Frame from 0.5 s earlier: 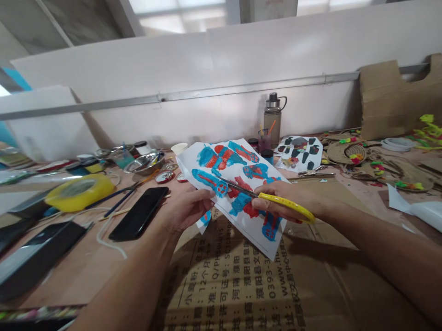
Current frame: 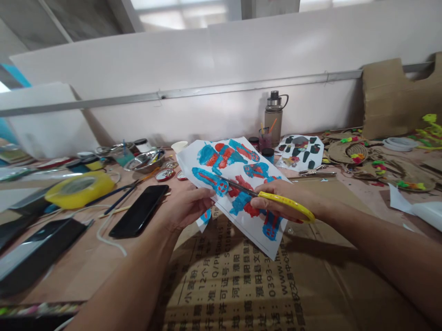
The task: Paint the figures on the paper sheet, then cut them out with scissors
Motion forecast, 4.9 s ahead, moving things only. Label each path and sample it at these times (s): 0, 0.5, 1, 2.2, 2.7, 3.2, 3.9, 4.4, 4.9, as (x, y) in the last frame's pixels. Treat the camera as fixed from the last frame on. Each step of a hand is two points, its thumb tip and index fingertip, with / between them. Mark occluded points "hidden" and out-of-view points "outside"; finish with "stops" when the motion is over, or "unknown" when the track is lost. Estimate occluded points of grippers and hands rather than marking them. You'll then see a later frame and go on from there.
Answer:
scissors with red and yellow handles: (260, 195) (259, 195) (257, 195) (259, 194) (258, 196) (258, 196) (256, 196) (254, 195) (252, 198)
paper sheet with blue and red figures: (240, 185) (242, 184) (241, 185) (249, 176) (252, 178) (255, 180) (257, 193) (260, 199) (263, 195)
right hand: (244, 207)/(260, 217) (242, 208)/(257, 215) (240, 206)/(255, 214) (242, 202)/(252, 209) (242, 205)/(250, 209) (241, 207)/(254, 212) (240, 209)/(254, 212) (231, 204)/(259, 211) (230, 204)/(256, 209)

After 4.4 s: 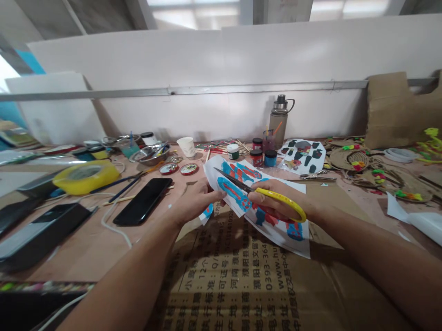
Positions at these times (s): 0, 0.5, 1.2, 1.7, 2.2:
scissors with red and yellow handles: (257, 192) (255, 195) (258, 186) (266, 254) (233, 256)
paper sheet with blue and red figures: (261, 198) (264, 194) (274, 196) stops
paper strip with one long blue and red figure: hidden hidden (231, 211) (186, 157) (213, 159)
left hand: (231, 194)/(228, 191) (235, 201)/(230, 198) (228, 215)/(225, 209) (193, 167)/(183, 166) (218, 166)/(211, 167)
right hand: (236, 199)/(260, 208) (235, 199)/(258, 207) (240, 186)/(257, 201) (275, 269)/(267, 259) (243, 253)/(237, 258)

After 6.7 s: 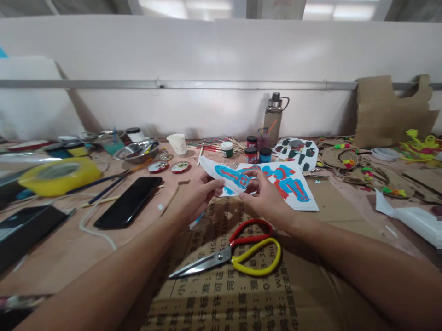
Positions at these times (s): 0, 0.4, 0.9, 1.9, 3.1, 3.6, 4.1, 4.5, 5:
paper strip with one long blue and red figure: (228, 176) (230, 176) (234, 172) (246, 197) (246, 198) (242, 197) stops
left hand: (231, 184)/(221, 179) (225, 179)/(217, 179) (219, 169)/(216, 178) (237, 185)/(233, 193) (236, 184)/(235, 190) (236, 186)/(233, 191) (235, 185)/(230, 192) (236, 186)/(231, 194) (236, 185)/(234, 191)
right hand: (235, 195)/(240, 178) (241, 192)/(248, 176) (248, 183)/(254, 167) (242, 187)/(245, 193) (244, 184)/(244, 186) (242, 187)/(239, 187) (243, 188)/(238, 190) (245, 187)/(242, 194) (247, 185)/(244, 193)

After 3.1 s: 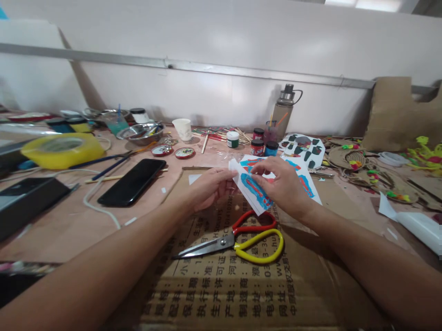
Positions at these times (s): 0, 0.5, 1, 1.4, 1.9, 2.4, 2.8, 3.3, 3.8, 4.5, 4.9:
scissors with red and yellow handles: (232, 241) (232, 241) (232, 241) (232, 241) (232, 241) (232, 241) (232, 241) (232, 241) (231, 242) (267, 166) (280, 160)
paper strip with one long blue and red figure: (252, 188) (248, 187) (247, 188) (246, 188) (246, 187) (250, 186) (251, 194) (242, 175) (224, 155) (215, 150) (231, 152)
left hand: (243, 174)/(241, 180) (242, 175)/(239, 180) (242, 175)/(236, 181) (243, 176)/(237, 183) (243, 175)/(240, 181) (240, 175)/(244, 178) (245, 176)/(244, 184) (244, 181)/(243, 177) (224, 161)/(218, 159) (217, 156)/(213, 154) (231, 157)/(222, 158)
right hand: (250, 175)/(251, 177) (248, 178)/(245, 177) (249, 178)/(244, 180) (251, 178)/(248, 184) (253, 176)/(251, 184) (251, 176)/(249, 176) (246, 178)/(253, 186) (253, 162)/(256, 168) (261, 243)/(243, 238) (251, 184)/(246, 159) (253, 172)/(261, 154)

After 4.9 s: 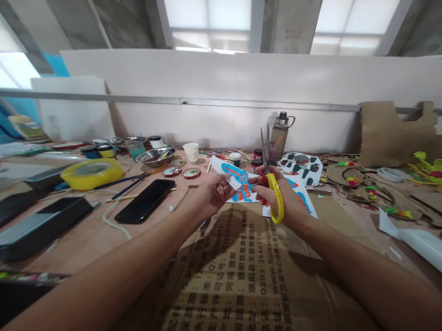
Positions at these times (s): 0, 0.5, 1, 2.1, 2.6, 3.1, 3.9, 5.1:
scissors with red and yellow handles: (271, 178) (266, 183) (262, 187) (253, 193) (278, 231) outside (268, 190) (260, 188)
paper strip with one long blue and red figure: (231, 172) (237, 175) (240, 177) (211, 163) (205, 162) (197, 161) (215, 164) (221, 171)
left hand: (231, 176)/(223, 177) (245, 182)/(245, 178) (251, 183)/(246, 182) (217, 167)/(211, 169) unknown
right hand: (249, 189)/(256, 173) (243, 196)/(252, 179) (241, 194)/(252, 182) (248, 213)/(239, 201) (263, 248)/(256, 228) outside (257, 197)/(257, 186) (245, 187)/(257, 205)

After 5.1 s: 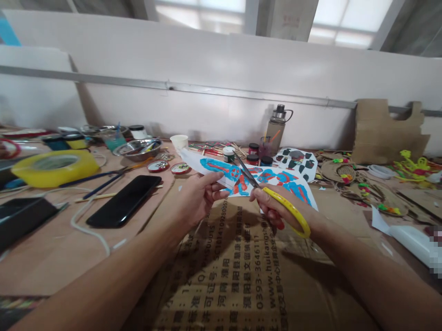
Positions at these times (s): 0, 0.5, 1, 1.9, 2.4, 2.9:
right hand: (245, 188)/(256, 206) (243, 193)/(258, 210) (244, 192)/(264, 215) (247, 194)/(259, 211) (246, 193)/(255, 209) (245, 191)/(240, 205)

